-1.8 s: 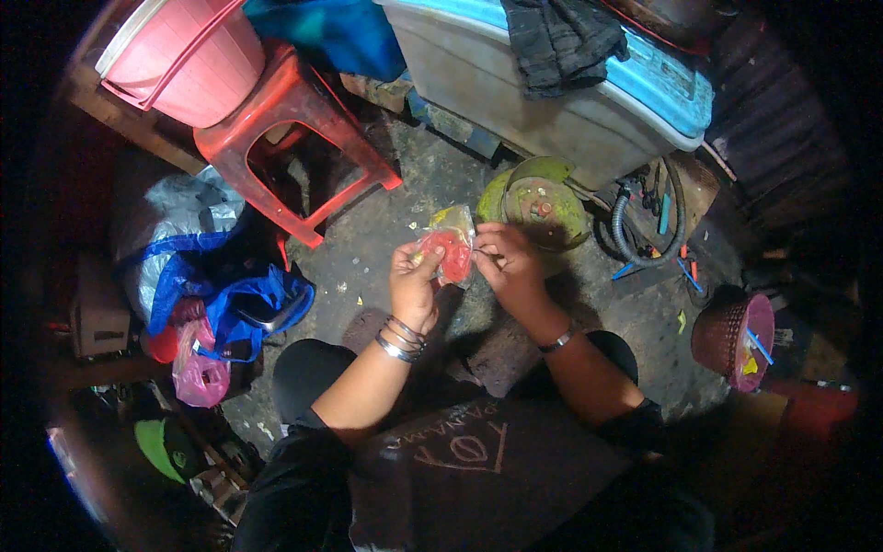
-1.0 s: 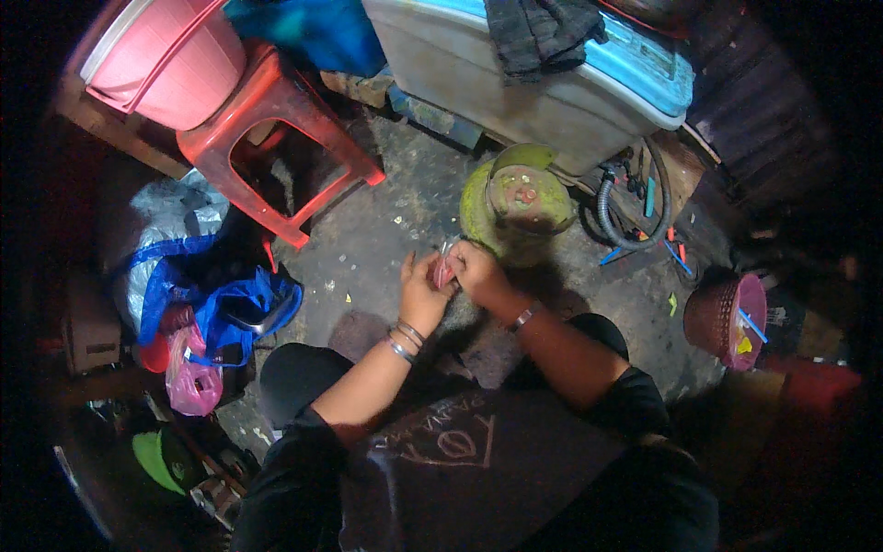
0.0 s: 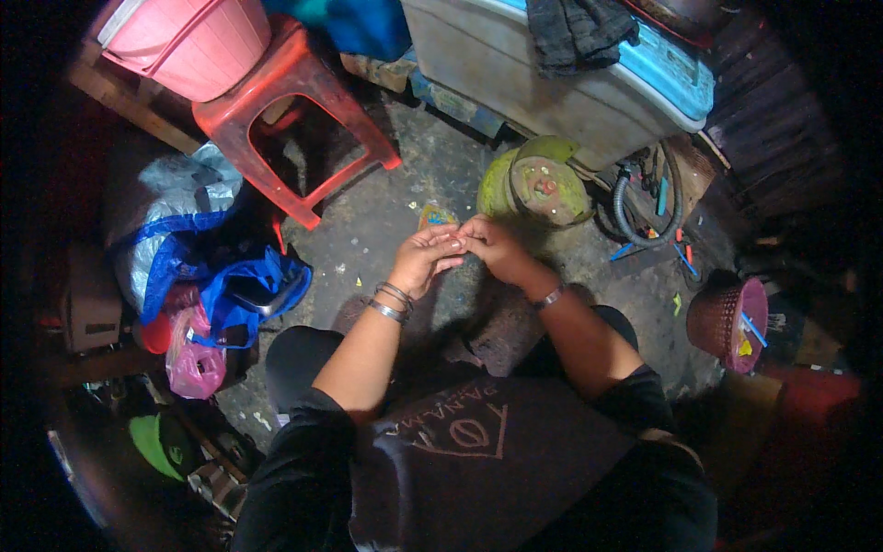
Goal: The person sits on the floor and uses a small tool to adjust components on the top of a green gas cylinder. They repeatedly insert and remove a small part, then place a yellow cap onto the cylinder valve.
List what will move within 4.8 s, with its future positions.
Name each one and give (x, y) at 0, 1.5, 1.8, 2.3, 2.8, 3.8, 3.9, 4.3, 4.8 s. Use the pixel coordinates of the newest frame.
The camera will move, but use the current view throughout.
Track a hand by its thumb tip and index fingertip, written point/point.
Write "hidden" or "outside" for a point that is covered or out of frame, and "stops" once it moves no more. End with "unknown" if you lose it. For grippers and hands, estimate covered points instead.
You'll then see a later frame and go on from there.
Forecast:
small red rubber seal ring: (459, 237) (549, 187) stops
left hand: (454, 239)/(455, 229) (536, 189)/(540, 175) (536, 187)/(541, 168) (530, 186)/(532, 163) (533, 185)/(535, 170) (530, 185)/(536, 174) (532, 188)/(538, 177) (531, 193)/(538, 172) (536, 192)/(543, 180)
right hand: (461, 239)/(461, 240) (568, 171)/(560, 181) (538, 207)/(533, 195) (555, 171)/(547, 179) (549, 196)/(536, 189) (544, 186)/(536, 184) (539, 206)/(532, 192) (559, 174)/(553, 180) (542, 209)/(536, 199)

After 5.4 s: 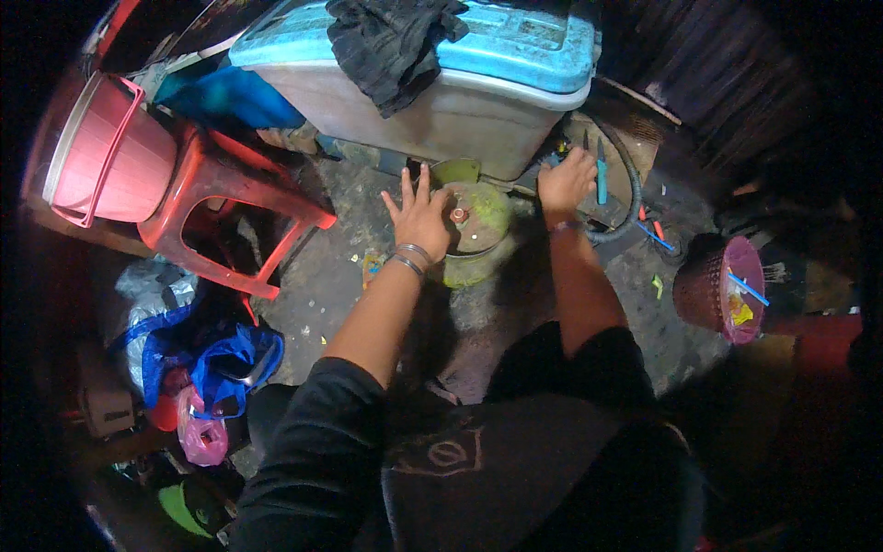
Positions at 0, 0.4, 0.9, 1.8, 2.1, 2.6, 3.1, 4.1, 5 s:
gas regulator with yellow cap and grey hose: (557, 157) (564, 155) (468, 203) (451, 197) (447, 194) (455, 201) (454, 198) (461, 203) (439, 196)
left hand: (443, 219)/(447, 194) (435, 222)/(436, 188) (440, 208)/(436, 198) (436, 212)/(433, 202) (441, 224)/(432, 198) (438, 206)/(439, 199) (443, 208)/(438, 195) (470, 231)/(450, 191) (421, 204)/(418, 186)
right hand: (554, 166)/(572, 152) (570, 170)/(595, 149) (461, 187)/(463, 191) (452, 188)/(462, 184) (442, 190)/(455, 182) (446, 188)/(454, 188) (449, 214)/(459, 181) (484, 215)/(499, 201) (445, 218)/(447, 206)

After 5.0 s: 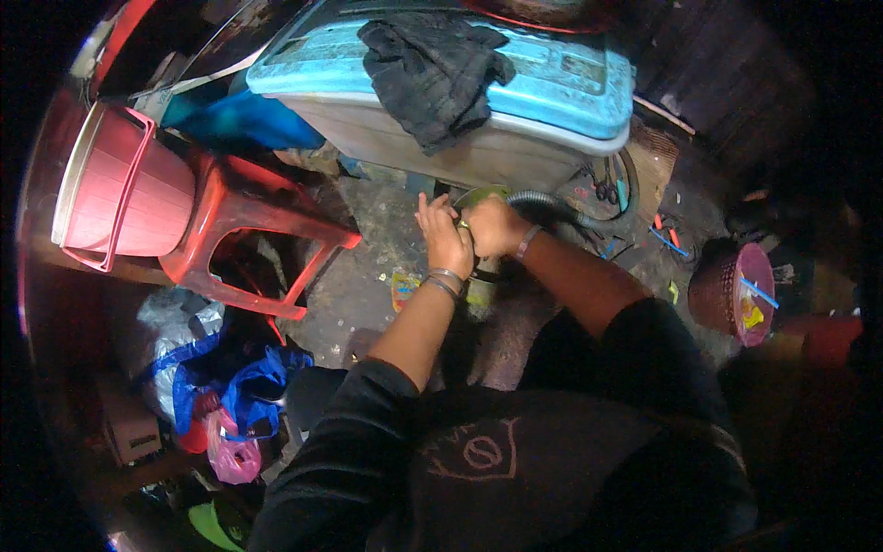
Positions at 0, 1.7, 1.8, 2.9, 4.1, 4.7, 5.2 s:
gas regulator with yellow cap and grey hose: (472, 221) (479, 229) (478, 229) (484, 228) (469, 221) (546, 288) (551, 231)
left hand: (455, 229)/(452, 213) (405, 291)/(383, 282) (409, 293)/(387, 283) (446, 326)/(426, 302) (437, 322)/(418, 293) (440, 293)/(409, 255) (456, 274)/(428, 259)
right hand: (476, 241)/(477, 228) (458, 209)/(467, 217) (458, 211)/(467, 219) (477, 256)/(474, 249) (484, 253)/(474, 241) (556, 302)/(553, 286) (618, 204)/(617, 196)

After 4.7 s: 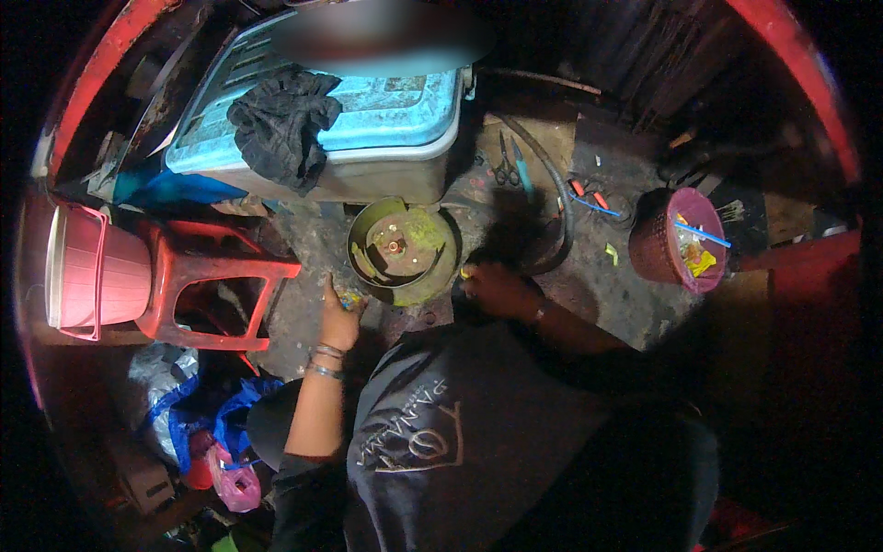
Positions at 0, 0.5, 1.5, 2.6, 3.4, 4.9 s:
gas regulator with yellow cap and grey hose: (470, 277) (462, 224) hidden hidden hidden hidden
small knife with teal handle: (523, 172) (523, 172) (419, 237) (417, 219) (436, 231) (438, 230)
left hand: (362, 304)/(330, 276) (364, 285)/(347, 275) (364, 274)/(363, 269) (372, 281)/(368, 276) (381, 256)/(380, 247) (385, 251)/(382, 243)
right hand: (472, 290)/(466, 275) (524, 183)/(522, 176) (418, 245)/(414, 234) (417, 218)/(425, 211) (447, 236)/(451, 216) (445, 230)/(447, 221)

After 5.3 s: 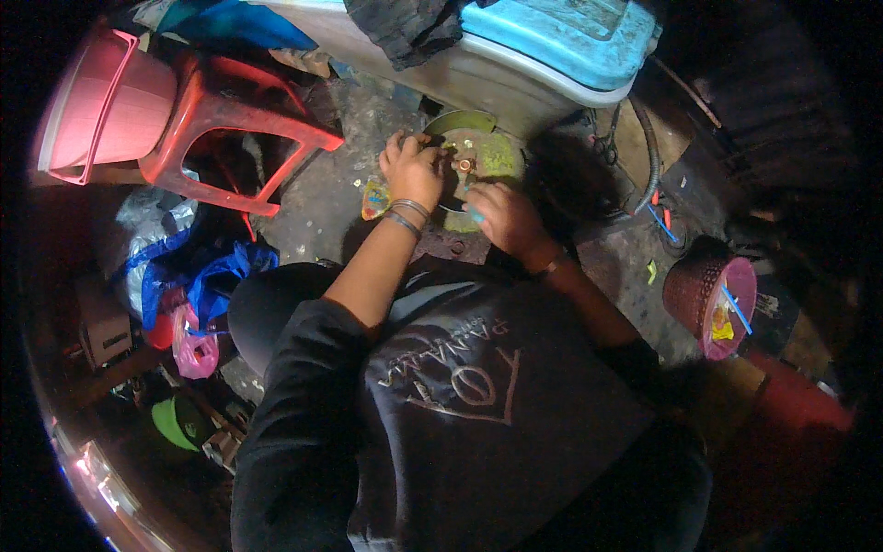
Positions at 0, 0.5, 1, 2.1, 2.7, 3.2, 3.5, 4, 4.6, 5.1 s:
small knife with teal handle: (475, 211) (485, 189) (478, 199) (481, 170) (514, 152) (517, 149) (517, 162) (563, 193) (586, 136) (595, 123)
small red rubber seal ring: (465, 166) (463, 167) (463, 166) (461, 166) (465, 165) (468, 165) (488, 169) (527, 177) hidden hidden
left hand: (439, 161)/(438, 152) (438, 159)/(441, 148) (438, 158)/(444, 147) (439, 160)/(445, 148) (457, 169)/(462, 162) (461, 168)/(459, 159) (461, 159)/(462, 152) (527, 179)/(525, 175) (375, 208)/(371, 183) (253, 260)/(232, 239)
right hand: (472, 210)/(471, 193) (478, 197)/(484, 180) (473, 205)/(475, 192) (475, 177)/(481, 167) (525, 141)/(533, 142) (529, 139)/(527, 138) (527, 161)/(526, 153) (534, 192)/(536, 180) (587, 136)/(585, 127) (598, 124)/(603, 120)

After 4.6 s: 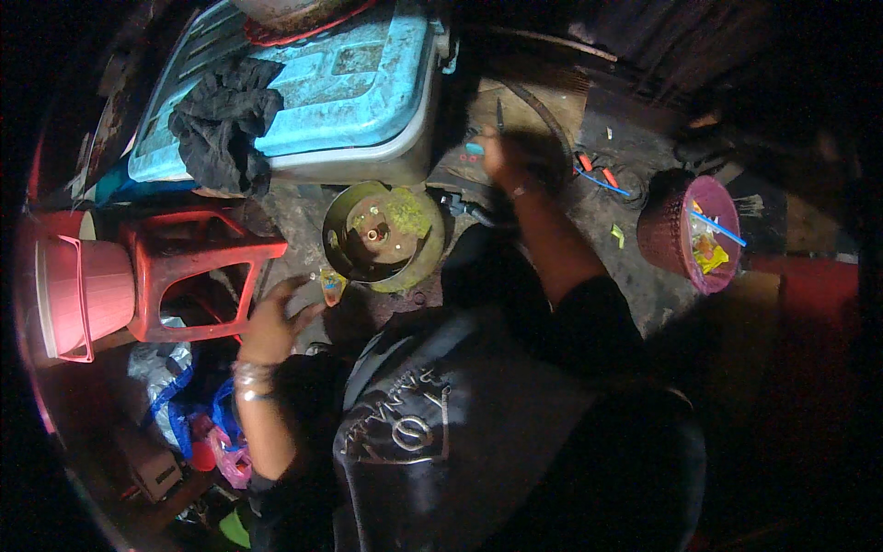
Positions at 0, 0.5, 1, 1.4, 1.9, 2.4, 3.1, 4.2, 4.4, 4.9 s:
small knife with teal handle: (477, 148) (479, 131) (501, 133) stops
left hand: (309, 308)/(300, 288) (247, 376)/(225, 365) (274, 301)/(270, 290) (358, 263)/(329, 245) (368, 261)/(327, 237) (368, 260)/(326, 237) unknown
right hand: (483, 145)/(478, 137) (487, 129)/(490, 122) (469, 156)/(475, 152) (375, 232)/(377, 227) (374, 233)/(380, 226) (379, 230)/(380, 228) (385, 226)/(386, 225) (373, 231)/(379, 228) stops

